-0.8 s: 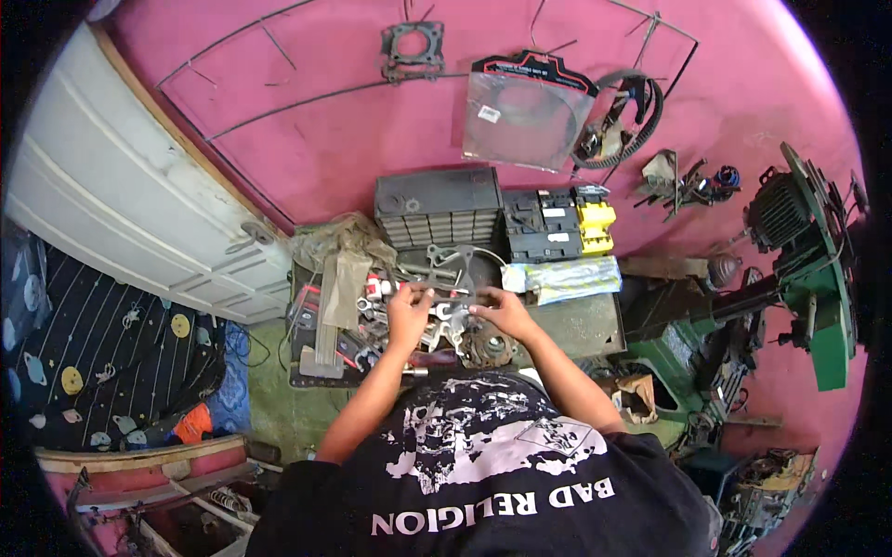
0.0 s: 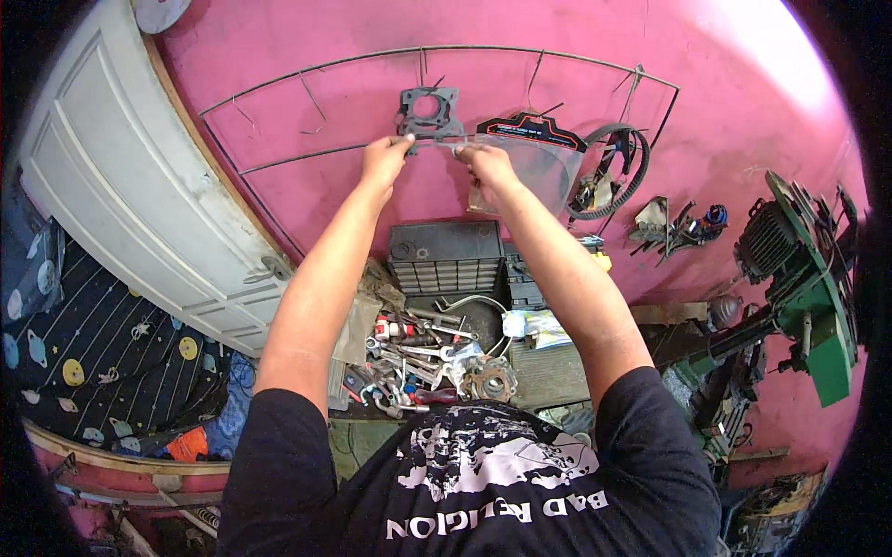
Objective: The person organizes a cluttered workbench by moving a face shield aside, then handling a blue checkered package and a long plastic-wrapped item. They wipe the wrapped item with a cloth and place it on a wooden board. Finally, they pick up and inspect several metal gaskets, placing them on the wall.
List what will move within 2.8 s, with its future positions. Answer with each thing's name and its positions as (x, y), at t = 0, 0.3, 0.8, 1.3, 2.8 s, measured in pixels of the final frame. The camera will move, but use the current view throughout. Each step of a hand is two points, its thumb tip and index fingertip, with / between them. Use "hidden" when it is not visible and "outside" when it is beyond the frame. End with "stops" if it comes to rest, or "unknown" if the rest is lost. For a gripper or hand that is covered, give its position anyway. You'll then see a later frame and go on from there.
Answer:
rusty brown metal gasket: (489, 382) (489, 382) (489, 383) (485, 384) (449, 226)
left hand: (409, 135)/(411, 143) (424, 250)/(421, 251) (474, 389)/(468, 378) (468, 390)/(461, 384) (421, 248)/(417, 253)
right hand: (453, 149)/(454, 146) (468, 275)/(469, 265) (502, 386)/(513, 369) (501, 385)/(506, 380) (471, 248)/(471, 243)

